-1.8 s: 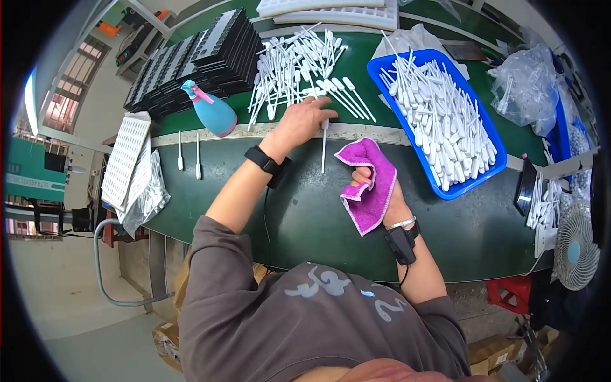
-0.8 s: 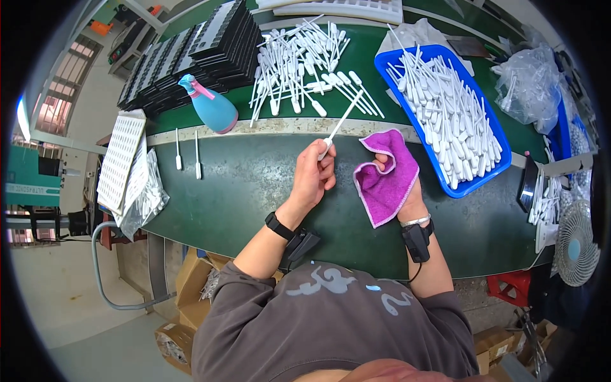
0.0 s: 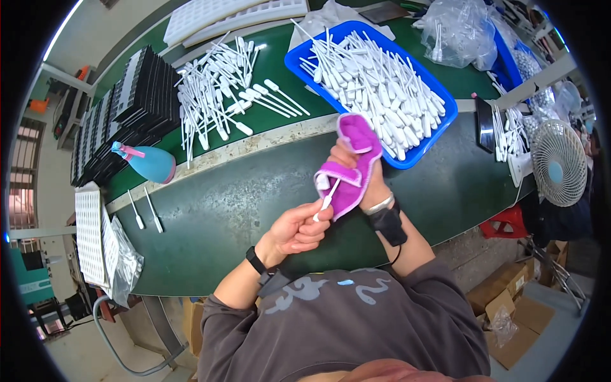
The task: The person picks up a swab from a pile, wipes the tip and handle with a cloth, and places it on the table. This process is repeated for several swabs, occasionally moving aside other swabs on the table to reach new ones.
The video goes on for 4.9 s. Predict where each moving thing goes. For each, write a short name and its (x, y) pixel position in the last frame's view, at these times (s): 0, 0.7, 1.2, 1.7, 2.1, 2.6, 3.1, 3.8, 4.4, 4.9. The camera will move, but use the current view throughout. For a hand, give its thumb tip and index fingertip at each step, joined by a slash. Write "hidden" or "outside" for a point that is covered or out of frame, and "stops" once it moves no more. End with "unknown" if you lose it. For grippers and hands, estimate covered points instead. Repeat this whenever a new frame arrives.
purple cleaning cloth: (353, 167) (301, 189) (322, 175) (325, 182) (327, 178) (327, 178) (324, 173) (317, 162) (316, 185) (313, 187)
white swab: (334, 189) (289, 164) (289, 140) (337, 60) hidden hidden hidden hidden hidden hidden
white swab: (286, 97) (286, 97) (286, 97) (286, 97) (286, 97) (251, 83) (245, 139) (308, 181) (301, 163) (291, 150)
left hand: (321, 202)/(324, 220) (281, 156)/(287, 164) (268, 128)/(282, 132) (348, 41)/(356, 55) (292, 63)/(292, 62) (246, 103)/(246, 93) (249, 160)/(255, 152) (305, 187)/(317, 201) (299, 152)/(310, 159) (268, 128)/(281, 130)
right hand: (356, 134)/(360, 155) (300, 183)/(285, 183) (328, 157)/(314, 164) (321, 157)/(317, 171) (324, 152)/(316, 165) (325, 150)/(317, 164) (335, 139)/(308, 140) (318, 146)/(316, 164) (314, 176)/(311, 191) (311, 174)/(307, 187)

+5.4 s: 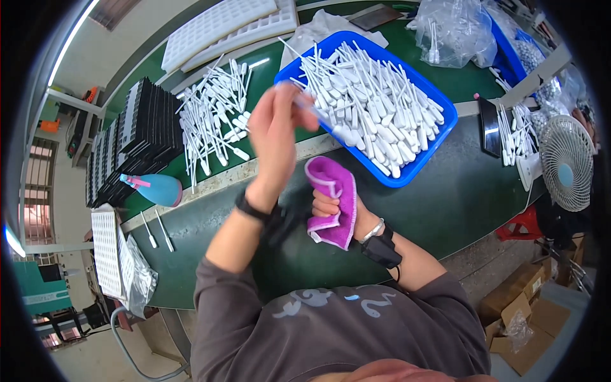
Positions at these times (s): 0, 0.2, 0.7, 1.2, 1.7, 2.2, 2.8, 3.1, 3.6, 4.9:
purple cleaning cloth: (334, 201) (326, 208) (329, 203) (330, 203) (329, 202) (325, 199) (297, 193) (309, 199) (316, 206) (325, 206)
white swab: (323, 117) (345, 72) hidden hidden hidden hidden hidden hidden hidden hidden
white swab: (256, 133) (256, 133) (256, 133) (256, 133) (239, 117) (237, 172) (270, 177) (275, 173) (220, 185) (158, 241)
white swab: (226, 144) (226, 144) (226, 144) (226, 144) (226, 144) (226, 144) (226, 144) (226, 144) hidden (222, 156)
left hand: (290, 94)/(303, 94) (340, 50)/(350, 55) (251, 116)/(254, 112) (236, 137)/(241, 131) (238, 126)/(237, 117) (248, 187)/(256, 175) (271, 199)/(279, 191) (272, 197)/(280, 188) (219, 209)/(220, 198) (237, 150)/(233, 158)
right hand: (327, 183)/(330, 200) (317, 181)/(321, 197) (321, 177)/(326, 196) (321, 179)/(325, 194) (323, 174)/(326, 197) (333, 161)/(311, 171) (301, 183)/(282, 186) (307, 178)/(285, 188) (322, 187)/(304, 184) (328, 177)/(305, 182)

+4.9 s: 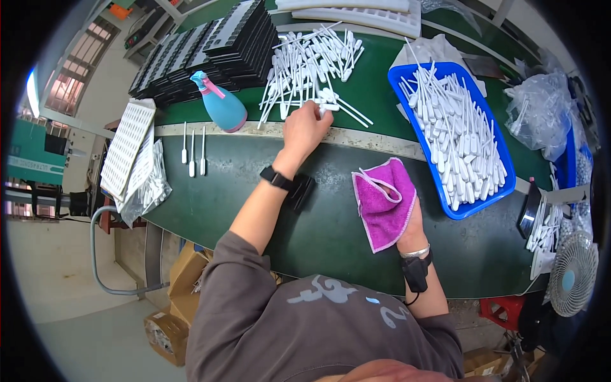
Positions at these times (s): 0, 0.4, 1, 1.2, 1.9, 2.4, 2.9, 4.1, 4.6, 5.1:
purple cleaning cloth: (385, 202) (387, 202) (394, 186) (409, 187) (367, 203) (366, 203) (392, 195) (392, 193) (407, 199) (406, 190)
white swab: (317, 107) (351, 128) (394, 167) (397, 197) (361, 181) (347, 163) (455, 132) hidden hidden hidden
white swab: hidden hidden hidden hidden hidden hidden hidden (370, 119) (387, 202) (397, 188)
left hand: (330, 110)/(320, 115) (336, 148)/(345, 144) (365, 179)/(372, 179) (386, 209)/(383, 220) (366, 174)/(364, 180) (323, 142)/(335, 145) (453, 101)/(454, 109) (363, 131)/(358, 130) (384, 202)/(381, 215) (379, 206)/(382, 213)
right hand: (401, 179)/(379, 172) (405, 176)/(385, 168) (410, 172)/(392, 166) (422, 165)/(413, 174) (372, 194)/(361, 188) (373, 190)/(359, 188) (406, 178)/(395, 170) (413, 176)/(397, 167) (414, 183)/(400, 187) (413, 173)/(394, 170)

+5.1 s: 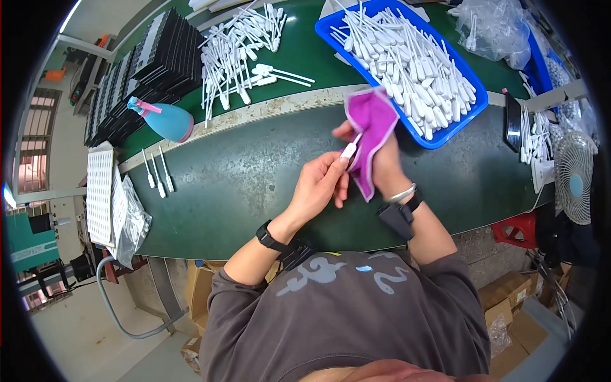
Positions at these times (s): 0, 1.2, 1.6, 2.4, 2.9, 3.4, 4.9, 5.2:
purple cleaning cloth: (369, 136) (341, 154) (338, 165) (349, 161) (352, 152) (341, 158) (353, 154) (356, 152)
white swab: (359, 137) (341, 114) (295, 107) (287, 101) (344, 153) (405, 13) hidden hidden
white swab: (283, 77) (283, 77) (283, 77) (283, 77) (283, 77) hidden (248, 72) (280, 97)
left hand: (346, 162)/(353, 167) (332, 159)/(341, 158) (274, 90)/(290, 104) (276, 74)/(288, 96) (358, 131)/(352, 154) outside/(406, 10) (256, 76)/(257, 69) (277, 117)/(291, 112)
right hand: (370, 116)/(350, 120) (341, 145)/(322, 137) (332, 161)/(323, 161) (347, 135)/(333, 144) (357, 129)/(339, 137) (343, 134)/(328, 145) (368, 116)/(337, 119) (371, 114)/(341, 115)

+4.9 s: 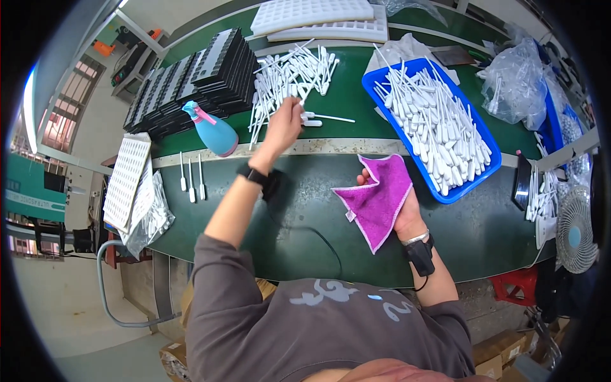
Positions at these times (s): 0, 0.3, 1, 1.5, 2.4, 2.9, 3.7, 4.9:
purple cleaning cloth: (378, 199) (380, 198) (386, 196) (361, 191) (369, 192) (355, 217) (352, 209) (366, 201)
white swab: (299, 107) (326, 137) (325, 139) (378, 173) (380, 177) (334, 181) (331, 160) hidden
left hand: (305, 112)/(306, 106) (319, 154)/(332, 152) (326, 166)/(338, 164) (363, 204)/(364, 212) (354, 196)/(354, 201) (316, 153)/(328, 160) (321, 136)/(332, 146) (313, 124)/(314, 118)
right hand: (396, 167)/(369, 165) (398, 165)/(373, 163) (409, 165)/(379, 161) (380, 180)/(365, 182) (384, 177)/(371, 174) (352, 206)/(339, 206) (357, 192)/(344, 182) (375, 177)/(363, 182)

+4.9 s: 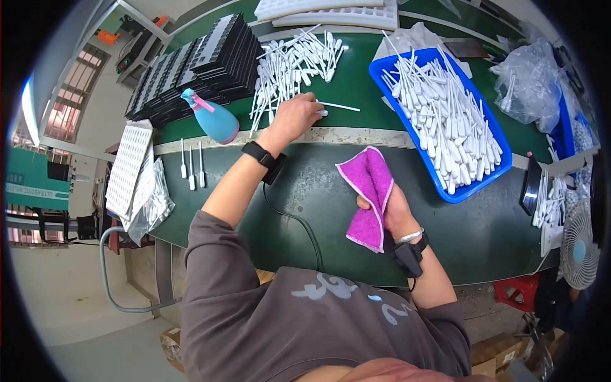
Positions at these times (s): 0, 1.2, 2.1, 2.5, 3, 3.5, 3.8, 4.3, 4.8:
purple cleaning cloth: (368, 196) hidden (407, 181) (386, 181) (364, 182) (353, 203) (371, 191) (388, 185) (392, 188)
white swab: (310, 112) (349, 133) (393, 202) (382, 194) (385, 158) (337, 157) (361, 139) (451, 66) hidden
left hand: (317, 113)/(318, 107) (322, 147)/(330, 147) (379, 207)/(376, 225) (377, 213)/(369, 214) (368, 201)/(365, 220) (332, 142)/(344, 153) (351, 115)/(362, 126) (447, 41)/(451, 50) (338, 107)/(329, 112)

